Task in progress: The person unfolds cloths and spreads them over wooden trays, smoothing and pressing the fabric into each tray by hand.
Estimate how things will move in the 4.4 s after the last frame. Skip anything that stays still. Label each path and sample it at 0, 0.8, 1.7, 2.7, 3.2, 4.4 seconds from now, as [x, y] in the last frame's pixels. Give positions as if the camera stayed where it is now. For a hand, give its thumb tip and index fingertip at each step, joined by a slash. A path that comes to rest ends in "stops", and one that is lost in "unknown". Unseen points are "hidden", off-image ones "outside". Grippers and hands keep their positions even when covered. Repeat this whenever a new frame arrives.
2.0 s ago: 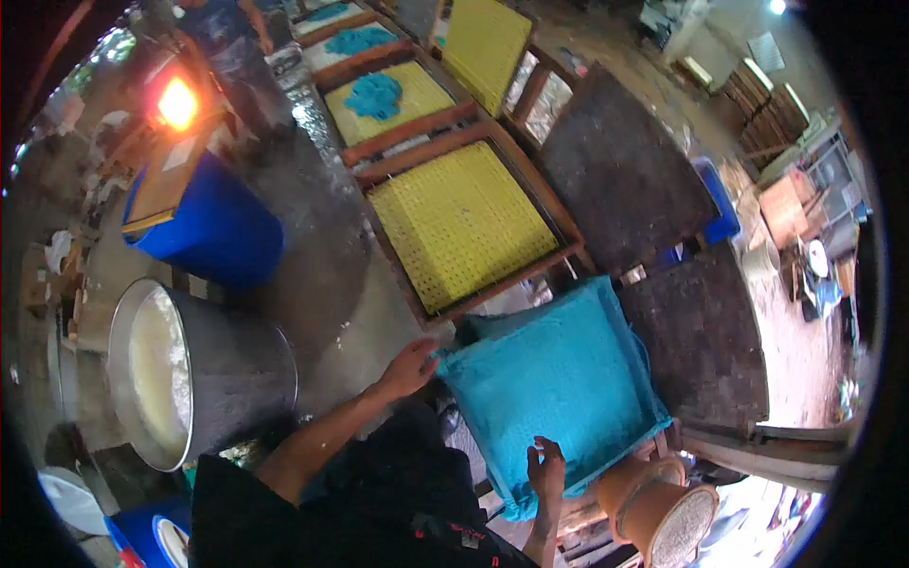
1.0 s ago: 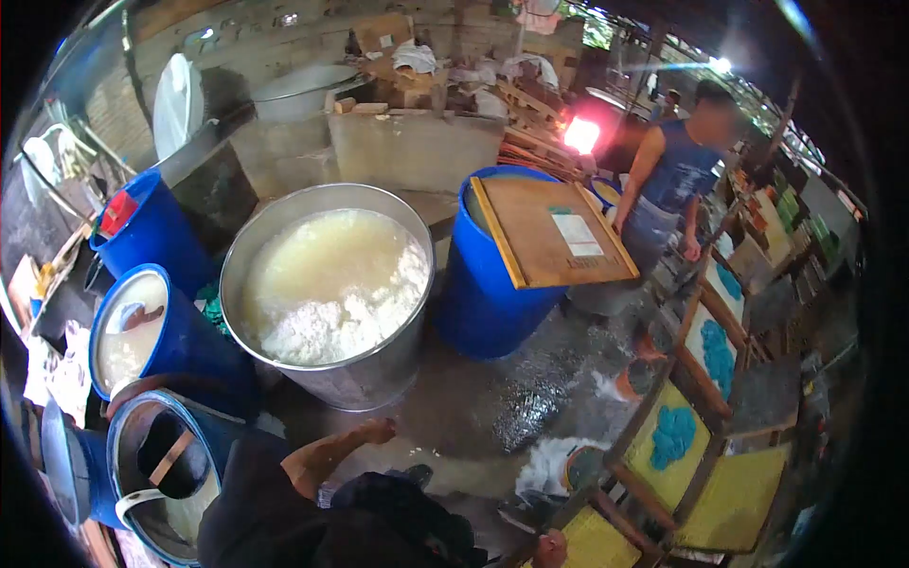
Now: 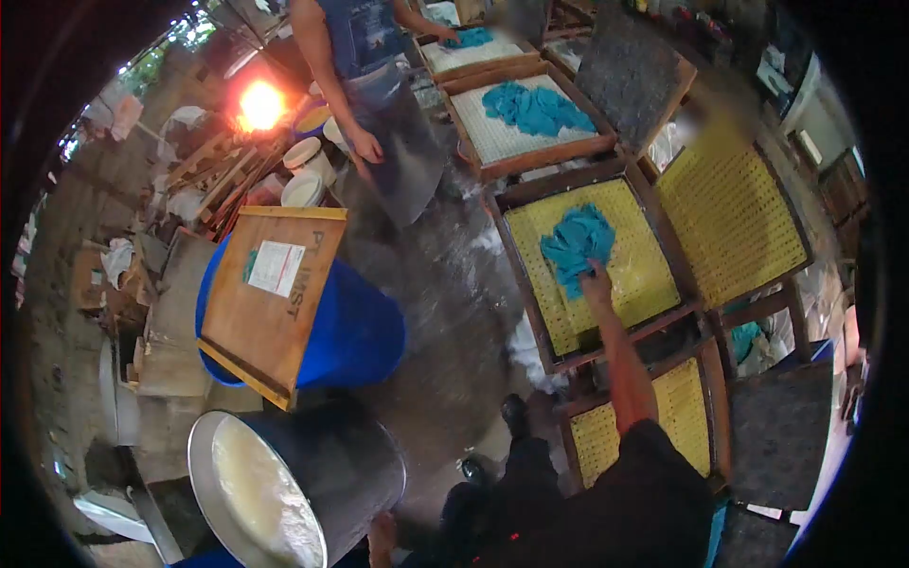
teal cloth: [577, 246] [351, 527] [317, 550] [358, 551] [376, 527] [416, 511]
left hand: [390, 512]/[391, 512] [316, 526]/[317, 503] [219, 544]/[223, 536] [288, 546]/[282, 532] [295, 514]/[290, 502] [274, 547]/[272, 534]
right hand: [575, 272]/[583, 256] [355, 564]/[345, 547] unknown

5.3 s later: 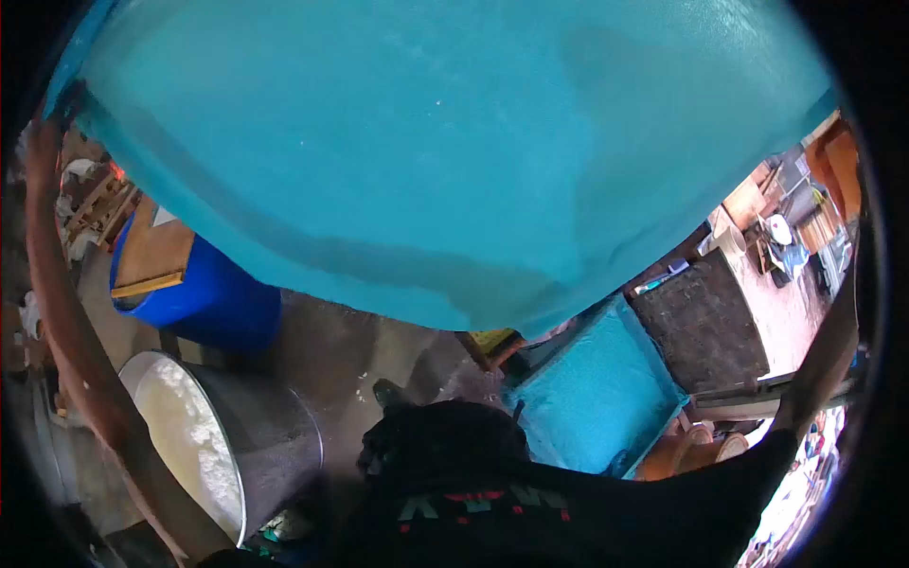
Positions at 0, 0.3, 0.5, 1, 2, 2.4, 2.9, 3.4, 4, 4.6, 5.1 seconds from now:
teal cloth: [454, 149] [528, 158] [526, 165] [538, 119] [517, 264] [489, 256] [487, 241] [472, 244] [467, 224] [460, 233] [456, 220]
left hand: [66, 99]/[67, 81] [170, 3]/outside outside outside [335, 296]/[347, 273] [368, 300]/[367, 278] [385, 245]/[383, 242] [380, 245]/[375, 243] [367, 249]/[361, 251] [365, 244]/[364, 253] [364, 231]/[361, 239]

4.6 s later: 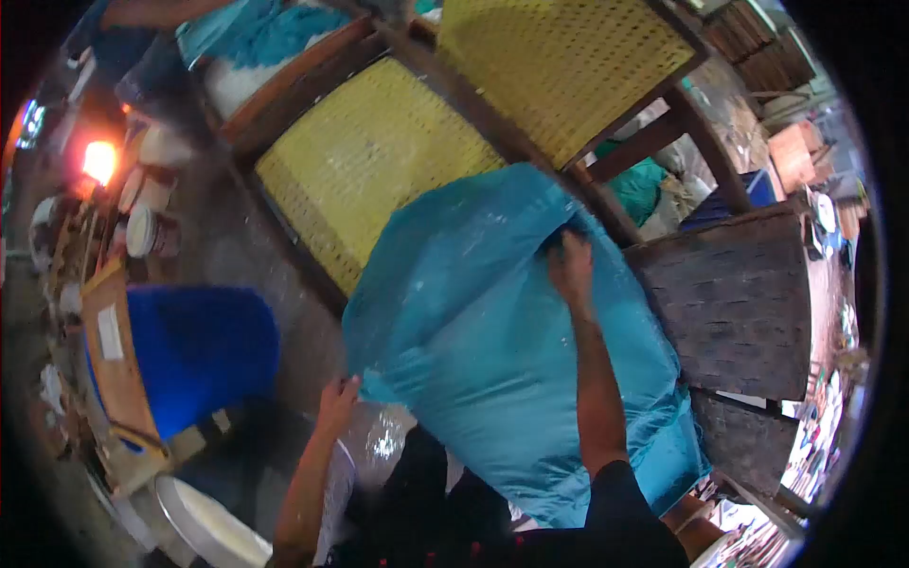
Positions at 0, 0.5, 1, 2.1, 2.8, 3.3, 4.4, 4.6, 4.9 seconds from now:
teal cloth: [497, 338] [492, 337] [497, 331] [555, 360] [607, 388] [589, 379] [557, 360] [565, 363] [554, 356]
left hand: [354, 375]/[356, 376] [347, 373]/[347, 375] [357, 387]/[353, 384] [546, 391]/[567, 381] [637, 384]/[655, 372] [639, 385]/[652, 375] [585, 276]/[577, 243] [590, 273]/[590, 243] [579, 269]/[575, 238]
right hand: [552, 259]/[563, 230] [429, 398]/[410, 382] [428, 387]/[408, 371] [671, 390]/[679, 372] [705, 386]/[706, 381] [698, 398]/[707, 388] [620, 351]/[638, 336] [629, 352]/[645, 341] [614, 252]/[624, 232]

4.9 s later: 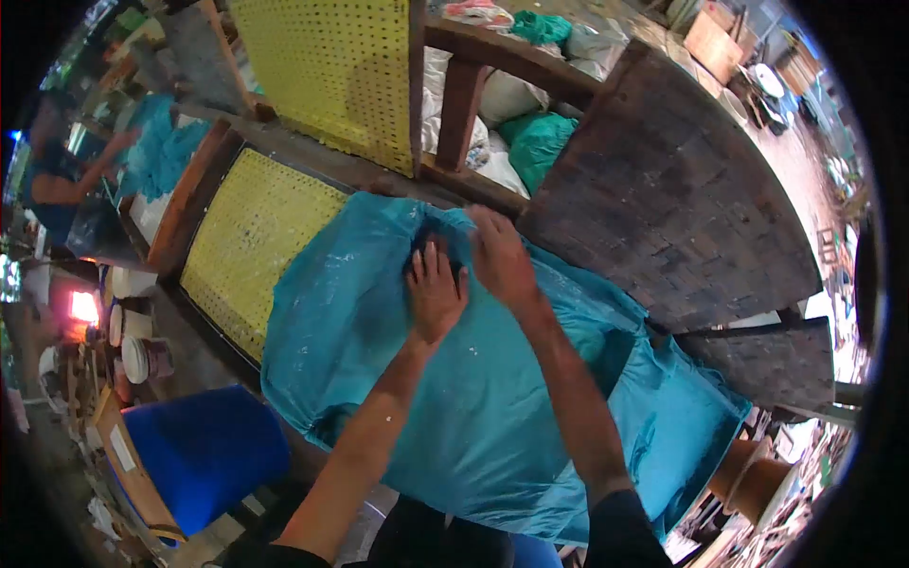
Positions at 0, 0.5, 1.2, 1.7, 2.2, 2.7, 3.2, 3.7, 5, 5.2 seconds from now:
teal cloth: [454, 372] [450, 368] [470, 371] [497, 375] [495, 378] [522, 388] [519, 392] [488, 381] [480, 368] [488, 376]
left hand: [462, 267]/[440, 239] [467, 255]/[438, 227] [480, 279]/[484, 254] [514, 309]/[521, 284] [554, 343]/[564, 315] [558, 456]/[575, 435] [510, 503]/[534, 496] [500, 494]/[515, 485] [492, 496]/[500, 492] [494, 497]/[501, 494]
right hand: [472, 235]/[472, 209] [422, 185]/[413, 176] [496, 309]/[502, 284] [546, 330]/[562, 306] [576, 336]/[591, 318] [620, 483]/[626, 468] [636, 489]/[637, 482] [576, 463]/[582, 449] [589, 402]/[574, 398] [587, 428]/[582, 416]

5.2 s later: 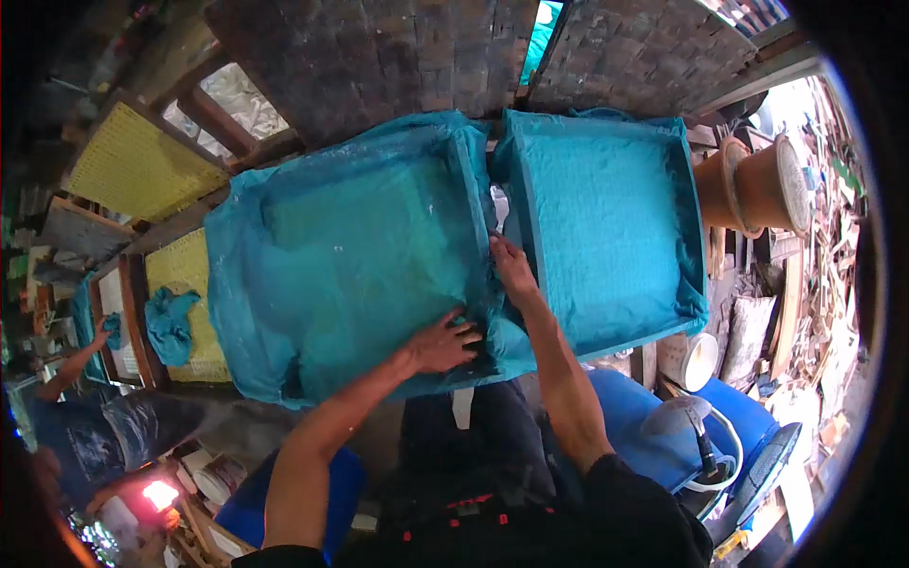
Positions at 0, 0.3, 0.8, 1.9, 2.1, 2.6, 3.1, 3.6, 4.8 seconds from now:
teal cloth: [364, 258] [360, 263] [364, 257] [367, 261] [367, 264] [362, 276] [348, 283] [304, 311] [311, 316]
left hand: [464, 359]/[471, 353] [463, 351]/[469, 342] [462, 269]/[467, 250] [457, 359]/[480, 355] [461, 352]/[485, 352] [466, 361]/[479, 357] [472, 367]/[477, 364] [334, 409]/[330, 403] [315, 420]/[324, 417]
right hand: [491, 239]/[487, 233] [508, 301]/[507, 284] [536, 336]/[533, 322] [524, 386]/[532, 362] [524, 386]/[525, 372] [522, 411]/[519, 419] [522, 398]/[520, 391] [384, 364]/[362, 359] [353, 373]/[331, 380]

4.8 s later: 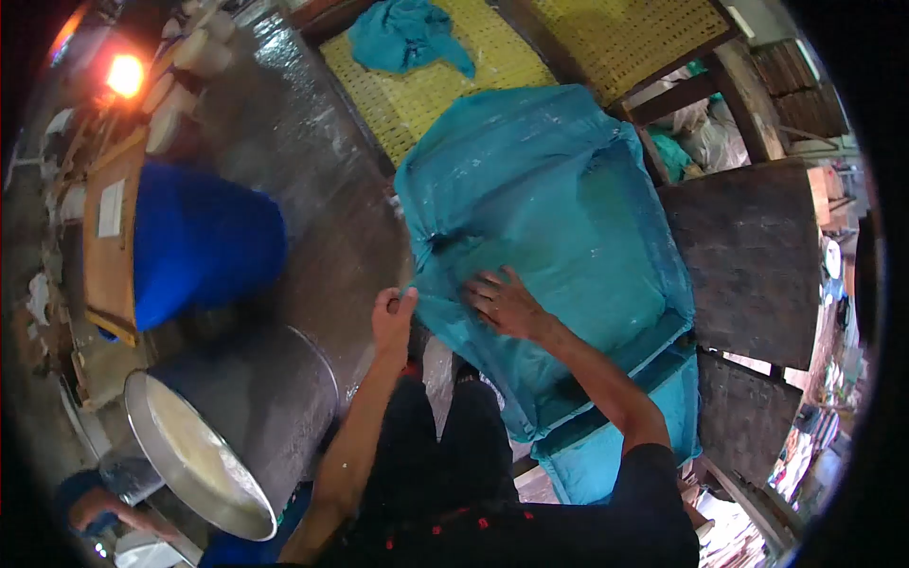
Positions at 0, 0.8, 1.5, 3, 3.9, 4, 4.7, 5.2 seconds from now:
teal cloth: [543, 256] [554, 253] [564, 256] [571, 249] [579, 264] [583, 264] [576, 282] [576, 282]
left hand: [412, 288]/[407, 288] [395, 274]/[383, 266] [499, 321]/[538, 284] [509, 260]/[502, 225] [458, 129]/[465, 116] [465, 129]/[475, 117] [502, 158]/[492, 158] [479, 295]/[530, 263]
right hand: [484, 310]/[468, 290] [498, 295]/[489, 268] [515, 364]/[540, 325] [597, 173]/[598, 163] [589, 381]/[594, 369] [573, 410]/[577, 398] [542, 434]/[547, 421] [529, 365]/[567, 331]

